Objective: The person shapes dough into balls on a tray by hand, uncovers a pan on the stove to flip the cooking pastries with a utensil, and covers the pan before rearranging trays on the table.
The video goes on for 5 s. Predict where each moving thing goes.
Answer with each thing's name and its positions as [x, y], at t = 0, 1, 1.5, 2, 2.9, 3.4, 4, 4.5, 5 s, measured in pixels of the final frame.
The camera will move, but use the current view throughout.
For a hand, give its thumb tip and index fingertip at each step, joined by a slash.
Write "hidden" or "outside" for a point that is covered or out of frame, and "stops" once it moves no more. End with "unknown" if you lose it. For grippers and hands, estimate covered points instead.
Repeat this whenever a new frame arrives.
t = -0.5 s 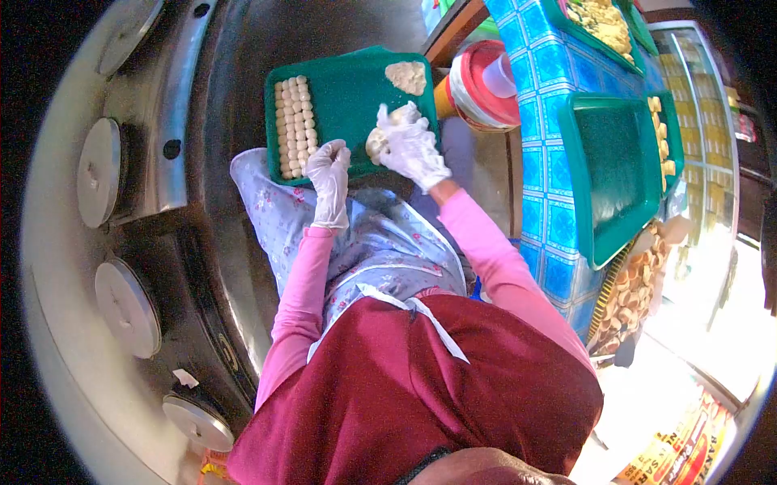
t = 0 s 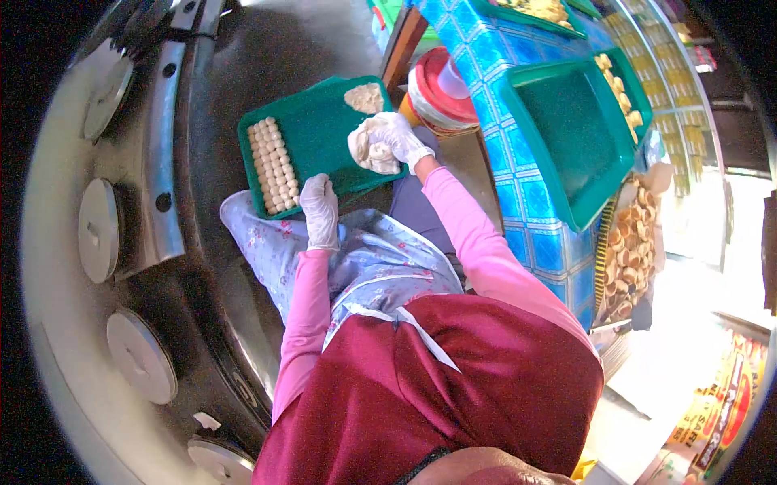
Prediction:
large lump of white dough: [373, 147] [637, 93] [588, 82] [585, 84] [590, 91] stops
left hand: [328, 180]/[326, 175] [328, 181]/[328, 177] [328, 182]/[329, 177] [327, 184]/[328, 177] [326, 183]/[326, 178] [322, 179]/[319, 175] [346, 178]/[351, 162] [353, 174]/[357, 166] [345, 182]/[347, 175]
right hand: [366, 133]/[365, 129] [674, 109]/[658, 81] [596, 73]/[599, 74] [570, 73]/[579, 75] [588, 73]/[618, 63] [608, 88]/[600, 71] [350, 174]/[342, 159] [356, 171]/[353, 165] [356, 183]/[353, 174]

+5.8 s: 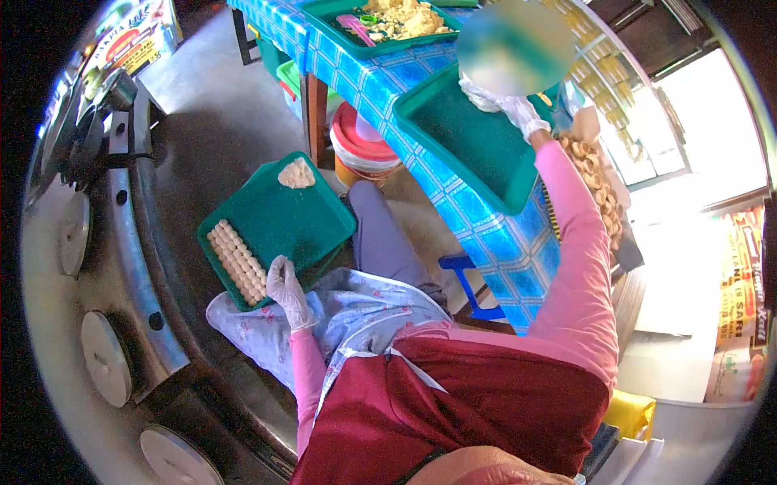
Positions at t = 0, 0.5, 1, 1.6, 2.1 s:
large lump of white dough: [484, 90] [502, 83] [538, 54] [541, 56] [544, 57]
right hand: [471, 83]/[485, 63] [515, 74]/[504, 68] [572, 53]/[559, 45] [540, 65]/[541, 56] [545, 89]/[550, 92]

